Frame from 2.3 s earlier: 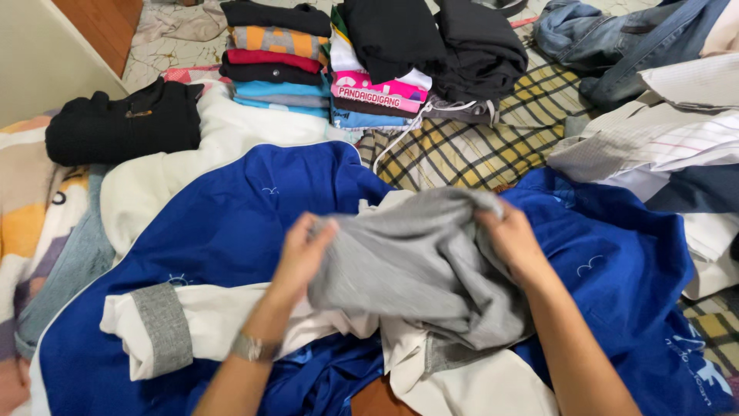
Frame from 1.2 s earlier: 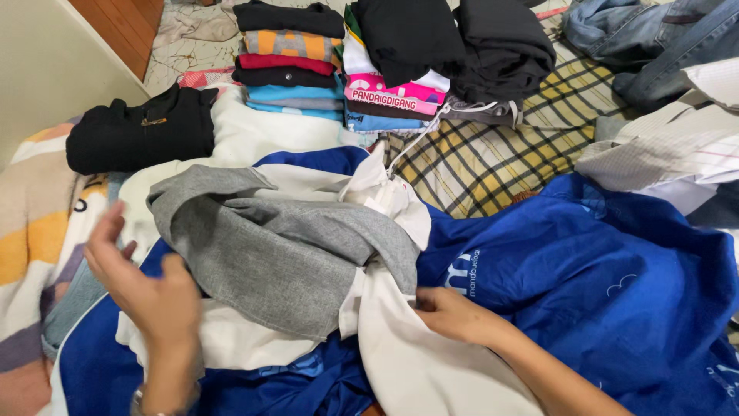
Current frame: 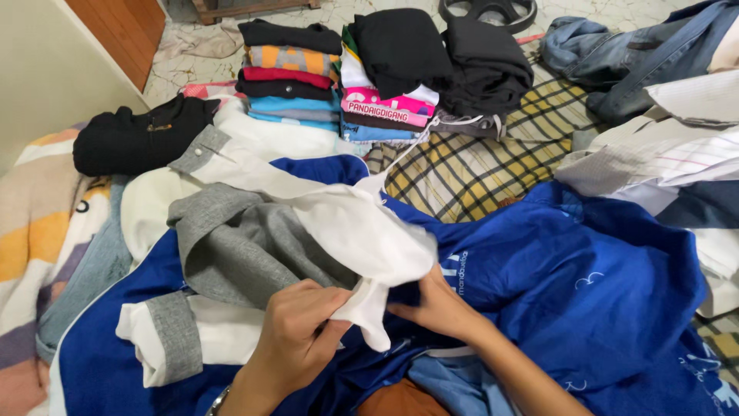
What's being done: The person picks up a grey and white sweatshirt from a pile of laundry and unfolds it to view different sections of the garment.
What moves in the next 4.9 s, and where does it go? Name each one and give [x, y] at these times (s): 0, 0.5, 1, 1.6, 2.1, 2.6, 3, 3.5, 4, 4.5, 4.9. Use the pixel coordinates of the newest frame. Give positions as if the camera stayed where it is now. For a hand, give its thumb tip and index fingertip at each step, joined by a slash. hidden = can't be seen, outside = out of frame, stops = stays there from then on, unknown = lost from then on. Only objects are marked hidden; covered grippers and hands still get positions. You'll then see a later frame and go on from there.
grey and white sweatshirt: [294, 254] [280, 269] [280, 279] [291, 280] [269, 270] [267, 283] [261, 296] [291, 302] [279, 300] [299, 297] [344, 259]
left hand: [352, 316]/[353, 301] [142, 255]/[155, 286] [301, 370]/[318, 321] [226, 274]/[219, 238] [371, 323]/[363, 300] [277, 338]/[284, 317] [190, 358]/[146, 313] [302, 249]/[291, 268] [324, 368]/[333, 364] [318, 252]/[288, 215] [227, 184]/[222, 171]
right hand: [391, 307]/[403, 243] [453, 267]/[441, 261] [399, 292]/[393, 275] [410, 247]/[412, 241] [332, 230]/[306, 184] [356, 309]/[349, 275] [343, 288]/[331, 274] [385, 265]/[383, 268] [423, 246]/[408, 256] [390, 294]/[369, 280] [542, 239]/[529, 200]

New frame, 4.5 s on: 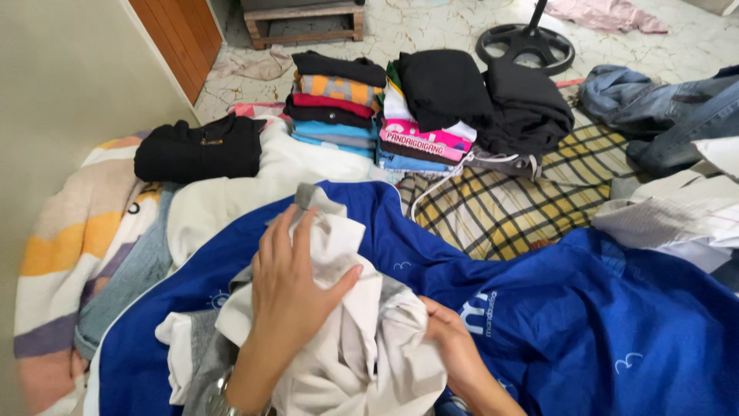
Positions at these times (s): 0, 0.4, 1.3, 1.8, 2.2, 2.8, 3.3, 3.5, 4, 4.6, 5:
grey and white sweatshirt: [329, 318] [376, 284] [339, 322] [332, 322] [374, 311] [345, 331] [328, 347] [343, 348] [315, 308] [324, 327] [328, 321]
left hand: [353, 275]/[327, 238] [272, 203]/[268, 191] [329, 298]/[344, 275] [225, 285]/[250, 271] [207, 231]/[234, 215] [235, 291]/[192, 275] [419, 347]/[395, 344] [383, 284]/[375, 288] [233, 293]/[240, 277] [345, 351]/[341, 291] [389, 401]/[362, 385]
right hand: [417, 323]/[396, 306] [578, 281]/[565, 239] [426, 372]/[413, 361] [440, 304]/[442, 288] [527, 295]/[526, 283] [473, 302]/[471, 281] [452, 351]/[463, 328] [475, 349]/[493, 340] [467, 355]/[458, 338] [403, 335]/[403, 332] [424, 296]/[422, 303]

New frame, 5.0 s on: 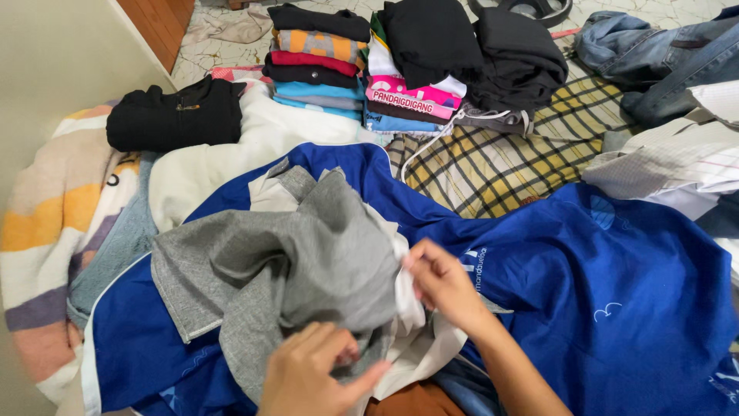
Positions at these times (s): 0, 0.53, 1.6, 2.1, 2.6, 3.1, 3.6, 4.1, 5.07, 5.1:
grey and white sweatshirt: [312, 289] [379, 277] [368, 290] [363, 293] [372, 292] [369, 290] [366, 286] [355, 292] [358, 301] [358, 301]
left hand: [375, 362]/[348, 349] [226, 350]/[250, 334] [247, 253]/[250, 249] [357, 330]/[362, 308] [306, 328]/[317, 310] [302, 350]/[296, 340] [318, 315]/[323, 311] [234, 300]/[258, 281] [384, 338]/[365, 311] [386, 342]/[366, 311]
right hand: [408, 260]/[407, 268] [566, 159]/[554, 167] [406, 330]/[414, 310] [408, 270]/[399, 267] [419, 270]/[413, 272] [389, 274]/[370, 282] [361, 359]/[347, 343] [454, 318]/[451, 309] [415, 328]/[418, 303] [414, 331]/[416, 307]

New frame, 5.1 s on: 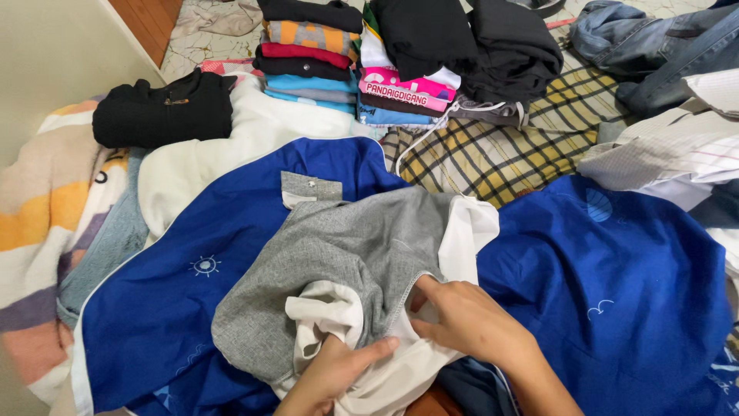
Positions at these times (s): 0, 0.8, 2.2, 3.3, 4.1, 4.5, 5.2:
left hand: [386, 336]/[366, 304] [364, 299]/[381, 297] [372, 300]/[361, 284] [376, 320]/[366, 286] [371, 308]/[363, 286] [357, 286]/[367, 281] [355, 280]/[363, 278]
right hand: [414, 325]/[416, 301] [407, 327]/[413, 302] [414, 273]/[417, 263] [424, 285]/[407, 257] [413, 279]/[397, 262] [397, 288]/[394, 271] [399, 312]/[395, 289]

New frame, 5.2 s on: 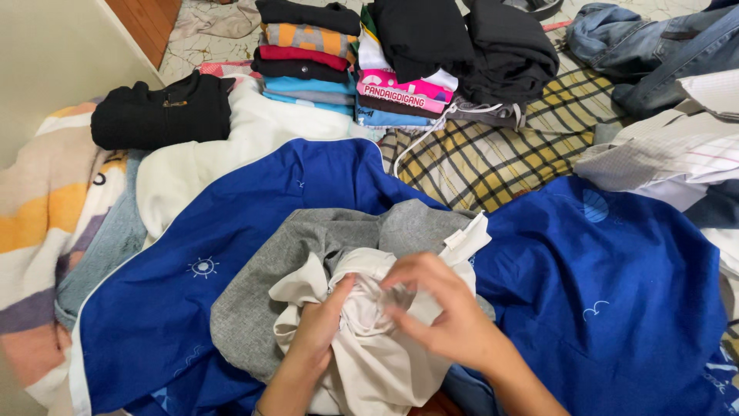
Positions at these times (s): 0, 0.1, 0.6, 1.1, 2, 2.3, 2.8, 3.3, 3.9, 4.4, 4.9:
left hand: [348, 279]/[357, 276] [348, 279]/[357, 278] [348, 286]/[353, 283] [347, 289]/[368, 283] [366, 311]/[361, 289] [335, 284]/[336, 291] [337, 285]/[354, 281] [363, 297]/[369, 296] [355, 301]/[368, 289] [357, 297]/[365, 294] [351, 291]/[358, 278]
right hand: [391, 310]/[388, 287] [378, 314]/[379, 294] [390, 283]/[390, 282] [395, 287]/[398, 279] [394, 302]/[388, 290] [418, 281]/[420, 277] [383, 291]/[382, 282] [411, 279]/[414, 263] [413, 293]/[404, 283] [477, 228]/[470, 223] [398, 277]/[401, 243]

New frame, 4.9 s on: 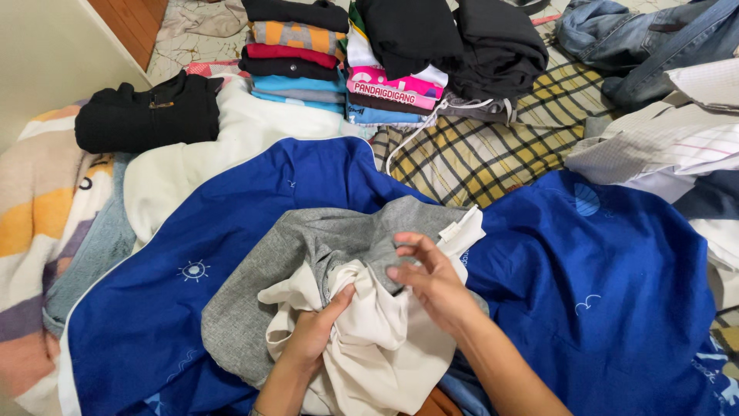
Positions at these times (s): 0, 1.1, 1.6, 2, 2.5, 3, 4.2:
grey and white sweatshirt: [344, 300] [433, 291] [430, 293] [430, 293] [430, 291] [462, 278] [523, 245]
left hand: [347, 291]/[355, 278] [311, 267]/[321, 253] [373, 330]/[359, 288] [354, 297]/[348, 261] [320, 280]/[310, 262] [357, 301]/[348, 291] [484, 279]/[457, 226]
right hand: [394, 276]/[397, 242] [635, 214]/[650, 202] [438, 292]/[442, 269] [512, 245]/[508, 237] [497, 239]/[481, 222] [681, 213]/[683, 200] [555, 142]/[554, 136]

